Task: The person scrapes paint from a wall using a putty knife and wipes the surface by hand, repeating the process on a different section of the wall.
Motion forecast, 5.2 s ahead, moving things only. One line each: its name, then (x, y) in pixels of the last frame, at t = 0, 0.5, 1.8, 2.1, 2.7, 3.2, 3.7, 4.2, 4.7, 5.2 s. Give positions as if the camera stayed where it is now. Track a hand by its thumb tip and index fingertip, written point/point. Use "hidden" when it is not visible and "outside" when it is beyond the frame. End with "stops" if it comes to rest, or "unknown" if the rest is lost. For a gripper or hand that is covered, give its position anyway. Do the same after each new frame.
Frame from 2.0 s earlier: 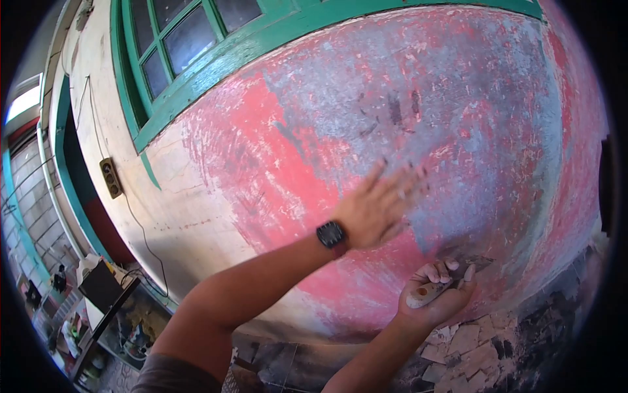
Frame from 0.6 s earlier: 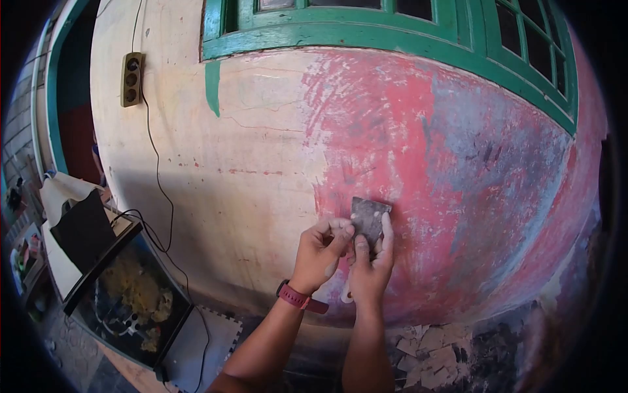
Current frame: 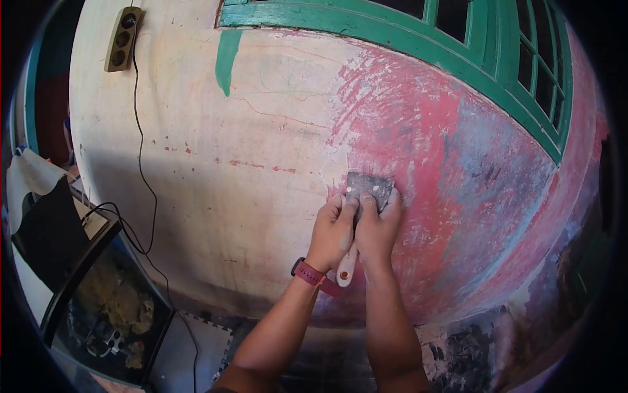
putty knife with wooden handle: (358, 224) (348, 230) (350, 223) (350, 232) (351, 232) (349, 226) (348, 215) (353, 222) (405, 222) (479, 230)
left hand: (351, 197)/(362, 210) (343, 196)/(353, 213) (347, 195)/(354, 214) (348, 201)/(351, 223) (347, 198)/(352, 221) (348, 200)/(352, 211) (348, 194)/(350, 203) (350, 195)/(353, 206) (341, 187)/(324, 163) (378, 235)/(372, 196)
right hand: (368, 190)/(383, 182) (355, 189)/(361, 194) (356, 185)/(364, 191) (356, 192)/(363, 198) (356, 190)/(365, 196) (362, 181)/(370, 185) (357, 175)/(361, 180) (359, 186)/(365, 184) (400, 216)/(420, 179) (495, 210)/(486, 199)

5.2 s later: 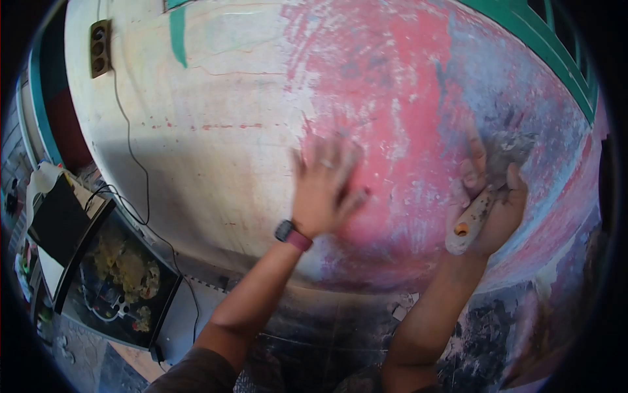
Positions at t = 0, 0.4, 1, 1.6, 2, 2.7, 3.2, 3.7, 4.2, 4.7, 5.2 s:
putty knife with wooden handle: (488, 192) (508, 204) (500, 196) (455, 175) (356, 114) (345, 117) (333, 134) (330, 168) (322, 174) (308, 175) (314, 174)
left hand: (364, 192)/(351, 145) (395, 211)/(404, 175) (397, 176)/(385, 134) (374, 167)/(372, 151) (244, 135)/(234, 130) (248, 146)/(228, 137) (252, 151)/(230, 138) (303, 147)/(304, 149) (309, 145)/(317, 156) (307, 181)/(313, 160) (308, 152)/(323, 178)
right hand: (511, 165)/(497, 147) (538, 182)/(529, 164) (519, 173)/(513, 168) (456, 142)/(478, 133) (329, 99)/(368, 99) (319, 104)/(344, 105) (315, 117)/(337, 116) (329, 125)/(359, 113) (330, 136)/(333, 140) (314, 133)/(314, 134) (323, 133)/(326, 138)

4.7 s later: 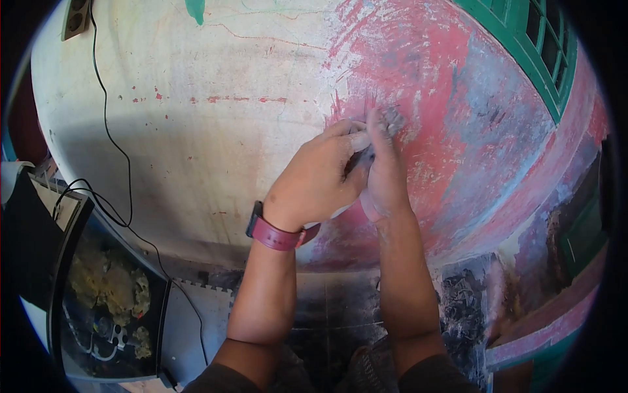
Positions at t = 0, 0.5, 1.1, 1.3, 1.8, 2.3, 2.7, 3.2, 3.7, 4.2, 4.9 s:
putty knife with wooden handle: (365, 154) (348, 154) (355, 158) (358, 151) (357, 151) (357, 162) (361, 163) (359, 152) (356, 142) (364, 157) (354, 154)
left hand: (370, 161)/(375, 140) (349, 132)/(358, 158) (354, 134)/(361, 146) (353, 129)/(358, 140) (351, 131)/(343, 124) (358, 136)/(349, 133) (358, 137)/(351, 131) (352, 131)/(348, 129) (352, 125)/(350, 122) (360, 126)/(361, 124) (356, 120)/(358, 119)
right hand: (377, 114)/(359, 114) (359, 114)/(356, 119) (361, 108)/(362, 119) (361, 103)/(366, 112) (360, 104)/(370, 108) (365, 112)/(369, 117) (368, 109)/(373, 114) (365, 106)/(370, 112) (361, 96)/(367, 105) (365, 101)/(371, 109) (363, 96)/(367, 105)

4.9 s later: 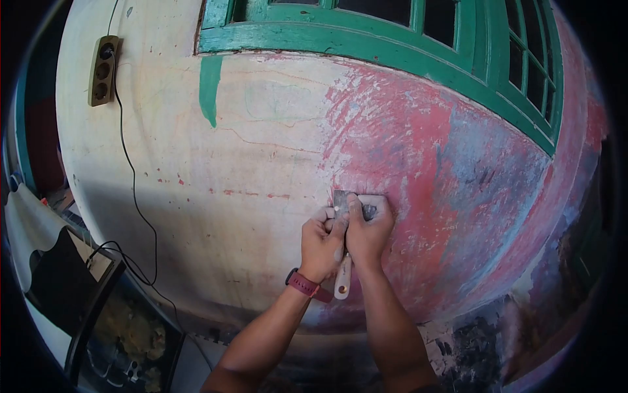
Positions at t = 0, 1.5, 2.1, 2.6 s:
putty knife with wooden handle: (346, 241) (332, 247) (325, 259) (331, 244)
left hand: (347, 212)/(350, 210) (330, 220)/(335, 221) (327, 228)/(332, 230) (329, 220)/(336, 220)
right hand: (354, 190)/(358, 197) (337, 204)/(344, 210) (334, 215)/(338, 220) (340, 208)/(345, 213)

